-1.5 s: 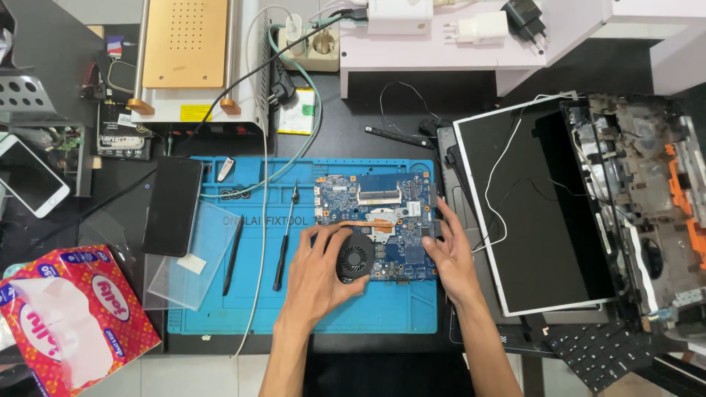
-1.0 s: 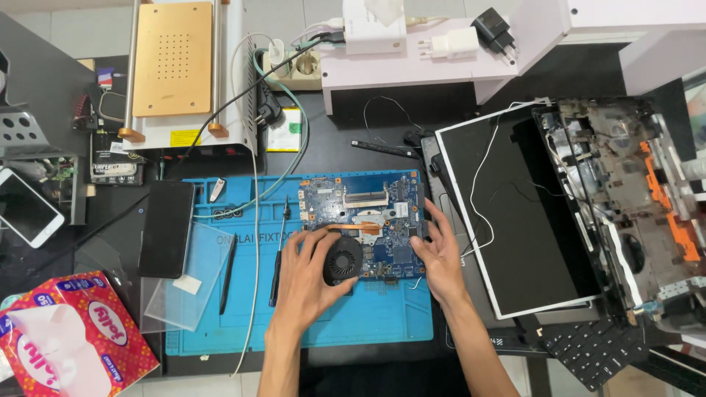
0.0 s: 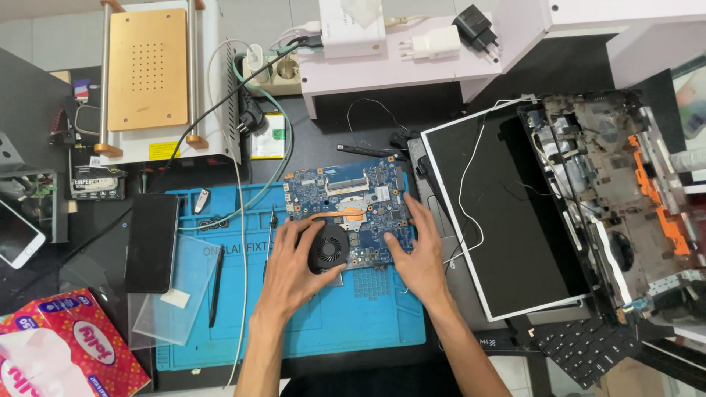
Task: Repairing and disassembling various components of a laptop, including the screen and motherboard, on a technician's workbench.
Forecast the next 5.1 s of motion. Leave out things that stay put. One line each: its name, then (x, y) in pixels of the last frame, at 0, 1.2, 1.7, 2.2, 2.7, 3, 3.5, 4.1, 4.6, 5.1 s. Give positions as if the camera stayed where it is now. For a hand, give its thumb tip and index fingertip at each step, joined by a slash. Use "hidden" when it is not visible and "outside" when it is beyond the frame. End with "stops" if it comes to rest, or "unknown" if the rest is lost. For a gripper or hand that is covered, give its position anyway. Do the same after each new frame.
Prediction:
blue laptop motherboard: (349, 215) (366, 231) stops
black cooling fan with copper heatsink: (329, 244) (343, 262) stops
black-handled screwdriver: (270, 238) (283, 246) (308, 226) (326, 214) hidden hidden hidden hidden hidden hidden
left hand: (339, 269)/(320, 223) (270, 257)/(265, 247) (295, 244)/(293, 236) (295, 234)/(310, 222) (325, 198)/(324, 196) (336, 204)/(335, 205) (329, 203)/(329, 197) (349, 218)/(355, 214) (341, 200)/(344, 197) (347, 201)/(347, 198)
right hand: (388, 234)/(406, 191) (372, 208)/(374, 202) (373, 215)/(370, 194) (370, 222)/(372, 198) (375, 216)/(372, 201) (374, 214)/(373, 201) (374, 210)/(374, 201) (376, 213)/(378, 198) (372, 212)/(374, 204) (374, 215)/(375, 206)

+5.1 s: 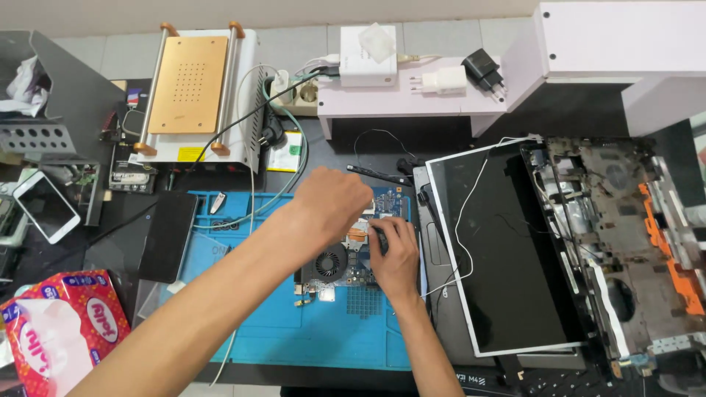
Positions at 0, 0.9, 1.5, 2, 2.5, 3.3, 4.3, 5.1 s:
left hand: (344, 214)/(344, 211) (349, 221)/(349, 217) (349, 226)/(351, 222) (345, 236)/(348, 227) (350, 237)/(350, 228) (350, 218)/(350, 216) (347, 240)/(353, 224) (340, 218)/(339, 212)
right hand: (370, 231)/(372, 222) (372, 232)/(375, 223) (375, 229)/(377, 223) (371, 229)/(377, 225) (374, 228)/(380, 225) (371, 227)/(378, 227) (343, 236)/(351, 229) (346, 232)/(349, 227)

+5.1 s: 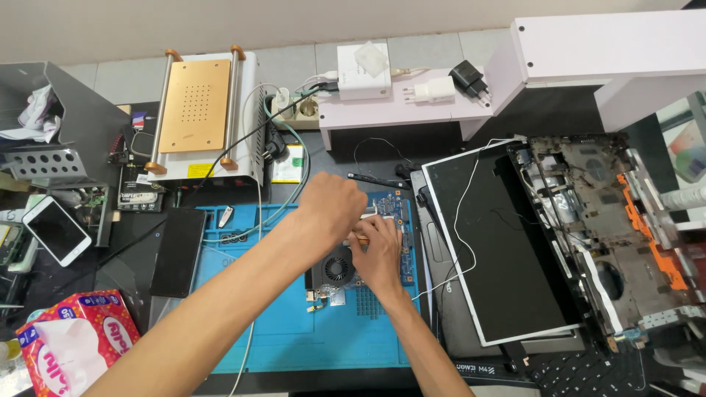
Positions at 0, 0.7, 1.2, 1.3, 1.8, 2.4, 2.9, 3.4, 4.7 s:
black-handled screwdriver: hidden hidden (299, 250) (288, 262) (283, 292) (331, 238) (363, 218) hidden hidden
left hand: (344, 221)/(342, 216) (335, 233)/(337, 225) (299, 256)/(291, 256) (290, 270)/(285, 268) (283, 297)/(281, 295) (323, 246)/(318, 241) (344, 235)/(342, 228) (382, 224)/(383, 224) (389, 229)/(391, 226)
right hand: (350, 235)/(353, 230) (347, 238)/(353, 228) (348, 234)/(350, 230) (347, 232)/(349, 230) (346, 228)/(349, 227) (379, 232)/(379, 220) (379, 233)/(379, 221) (380, 233)/(385, 229) (373, 233)/(382, 215)

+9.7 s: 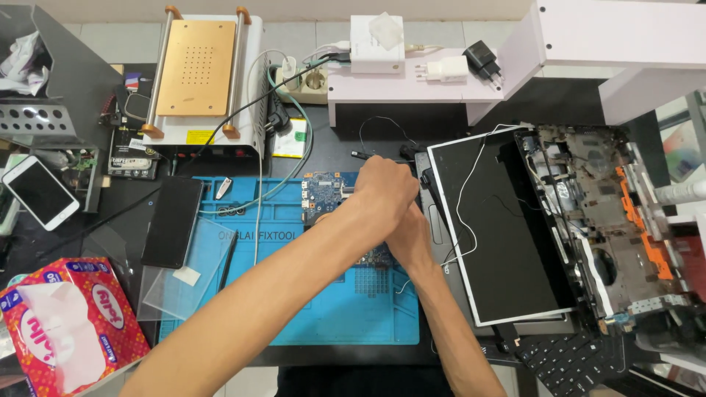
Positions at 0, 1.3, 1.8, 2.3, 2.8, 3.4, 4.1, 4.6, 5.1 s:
blue laptop motherboard: (339, 203) (339, 203) (339, 203) (339, 203) (339, 203) (339, 203) (339, 203) (373, 222) (382, 223)
black cooling fan with copper heatsink: (321, 219) (321, 219) (333, 234) (343, 236) (345, 238) (232, 259) stops
left hand: (392, 203)/(396, 198) (277, 251)/(268, 257) (342, 274)/(323, 217) (342, 271)/(329, 216) (335, 270)/(327, 221) (245, 285)/(205, 253) (318, 255)/(296, 231) (317, 231)/(314, 222) (309, 236)/(308, 225)
right hand: (380, 213)/(385, 197) (370, 223)/(372, 191) (367, 242)/(372, 206) (372, 238)/(378, 205) (379, 241)/(382, 206) (375, 275)/(372, 257) (389, 269)/(397, 248) (404, 254)/(424, 226) (429, 230)/(427, 204)

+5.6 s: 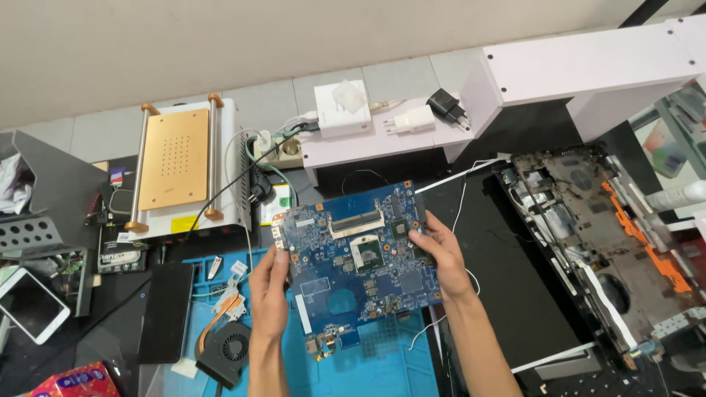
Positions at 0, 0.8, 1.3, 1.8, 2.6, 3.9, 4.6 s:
blue laptop motherboard: (357, 260) (352, 261) (351, 267) (355, 267) (359, 268) (324, 276) (318, 274)
left hand: (283, 255)/(299, 246) (285, 243)/(304, 240) (275, 250)/(298, 246) (274, 254)/(299, 245) (286, 265)/(309, 256) (337, 270)/(390, 284) (300, 280)/(367, 279)
right hand: (412, 230)/(400, 210) (405, 243)/(388, 238) (405, 258)/(385, 231) (405, 254)/(389, 233) (407, 258)/(391, 229) (367, 263)/(367, 229) (387, 245)/(371, 231)

